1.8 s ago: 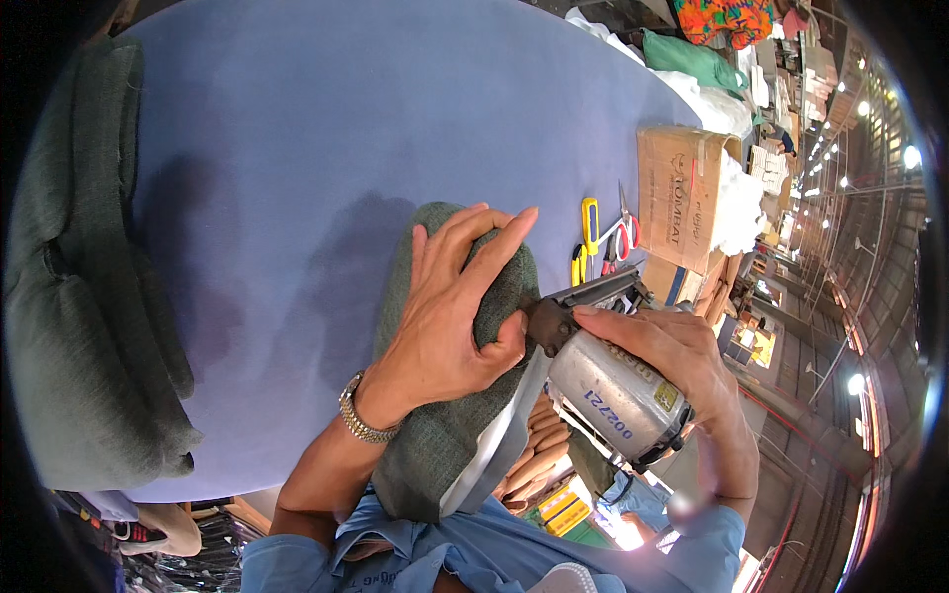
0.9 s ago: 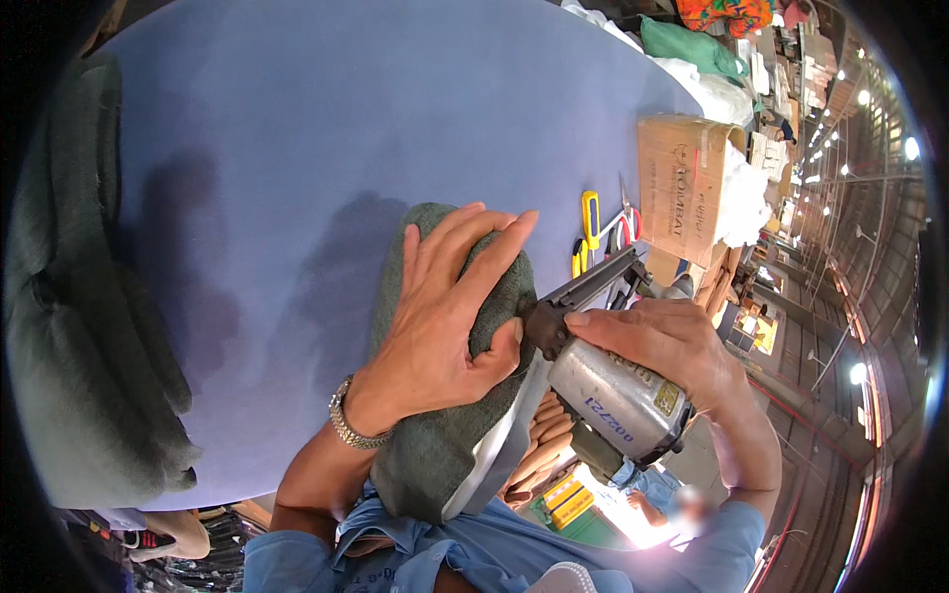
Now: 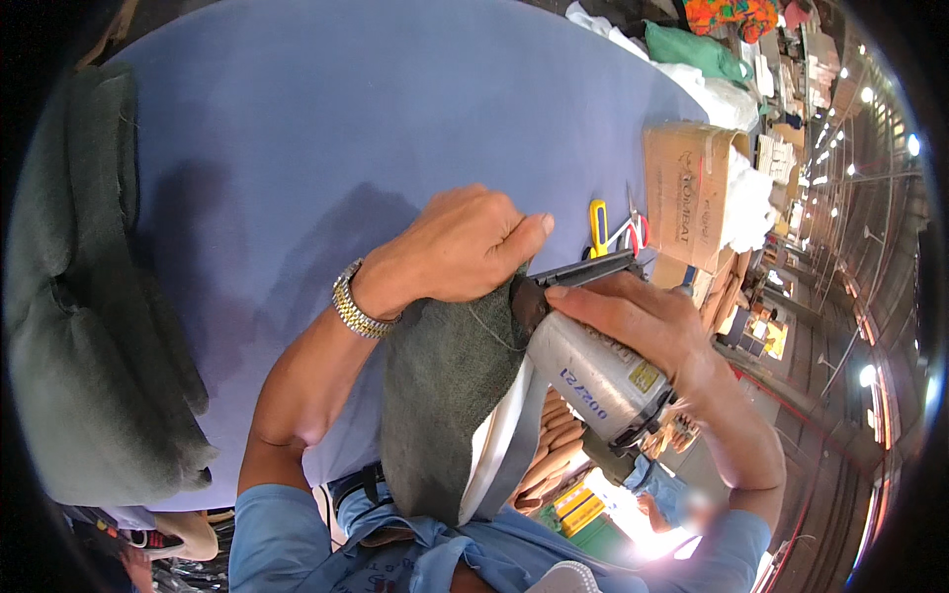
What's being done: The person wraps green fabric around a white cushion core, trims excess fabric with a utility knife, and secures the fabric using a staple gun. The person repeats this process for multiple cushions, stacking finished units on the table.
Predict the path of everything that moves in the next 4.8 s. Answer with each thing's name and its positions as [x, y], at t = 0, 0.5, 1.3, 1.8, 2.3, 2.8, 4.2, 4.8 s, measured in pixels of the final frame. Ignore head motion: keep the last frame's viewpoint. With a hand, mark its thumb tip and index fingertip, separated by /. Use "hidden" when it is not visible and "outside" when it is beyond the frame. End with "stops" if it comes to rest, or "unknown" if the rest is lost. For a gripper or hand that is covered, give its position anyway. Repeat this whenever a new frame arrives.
green fabric-covered cushion with white core: [457, 368] [442, 371] outside outside outside outside [350, 564] [304, 462]
silver pneumatic staple gun: [596, 353] [588, 345] [495, 349] [504, 390] stops
left hand: [548, 224]/[491, 257] [538, 215]/[487, 251] outside outside [564, 592]/outside outside outside [265, 520]/[270, 501]
right hand: [592, 354]/[554, 290] [579, 376]/[543, 280] [494, 343]/[509, 306] outside outside outside [456, 477]/[445, 455] [362, 389]/[348, 351]

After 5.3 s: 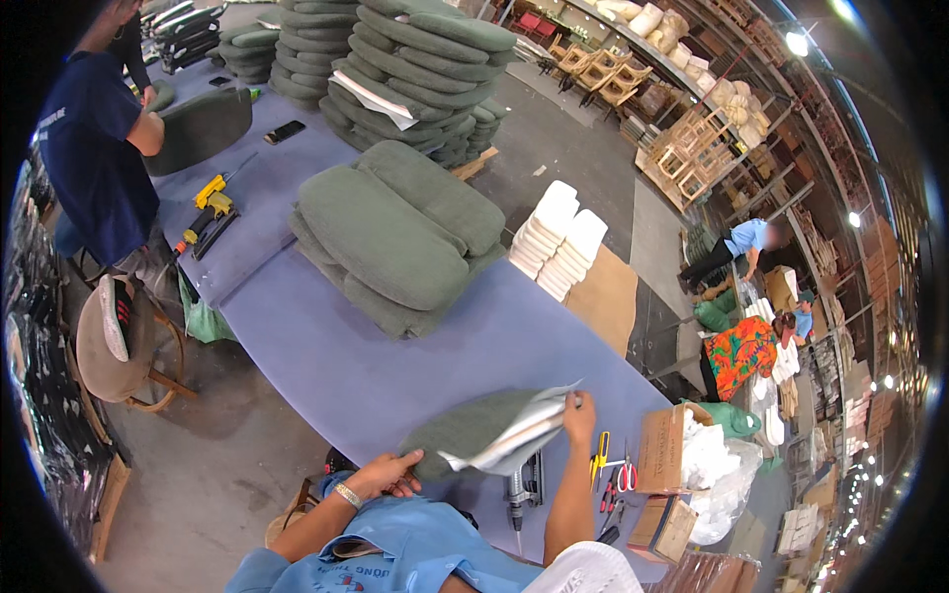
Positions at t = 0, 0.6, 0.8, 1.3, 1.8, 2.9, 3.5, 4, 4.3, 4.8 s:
green fabric-covered cushion with white core: [486, 431] [505, 405] [499, 404] [491, 417] [492, 427] [497, 427] [500, 419] [498, 413] [496, 409] [503, 414]
silver pneumatic staple gun: [523, 482] [523, 482] [523, 482] [523, 482] [523, 482] [523, 482] [523, 482] [523, 482] [523, 482] [511, 464]
left hand: [416, 450]/[417, 475] [455, 465]/[436, 440] [452, 468]/[430, 445] [445, 469]/[427, 445] [445, 476]/[431, 451] [444, 483]/[441, 452] [432, 481]/[431, 450] [428, 471]/[417, 449] [430, 468]/[414, 444] [441, 470]/[424, 442]
right hand: [574, 394]/[577, 393] [553, 359]/[561, 349] [512, 379]/[517, 360] [475, 454]/[474, 439] [461, 476]/[465, 474] [449, 461]/[462, 463] [446, 464]/[450, 473] [435, 474]/[437, 479] [443, 473]/[445, 475] [495, 485]/[517, 466]

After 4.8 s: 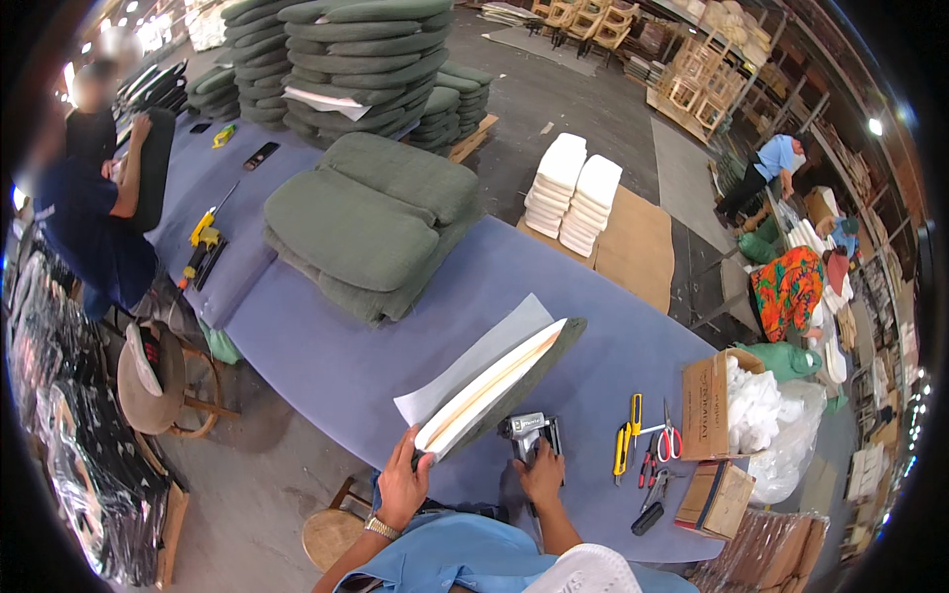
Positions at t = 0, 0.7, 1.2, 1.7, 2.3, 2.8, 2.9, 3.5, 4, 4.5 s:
green fabric-covered cushion with white core: [497, 388] [488, 408] [483, 410] [487, 410] [489, 422] [484, 406] [482, 404] [487, 407] [487, 407] [486, 398]
silver pneumatic staple gun: [534, 442] [525, 468] [472, 481] [464, 497] [474, 511] [456, 483] [456, 484] [450, 492] [454, 490] [558, 464]
left hand: [432, 456]/[412, 428] [448, 460]/[417, 430] [445, 470]/[425, 430] [446, 484]/[428, 437] [451, 491]/[436, 447] [433, 472]/[418, 430] [431, 469]/[419, 428] [432, 473]/[424, 436] [437, 475]/[424, 436] [446, 461]/[422, 423]
right hand: [520, 466]/[543, 443] [519, 481]/[530, 463] [473, 504]/[476, 483] [466, 514]/[466, 491] [472, 531]/[472, 498] [460, 507]/[463, 485] [457, 504]/[462, 485] [458, 514]/[456, 486] [457, 508]/[458, 484] [554, 470]/[569, 451]

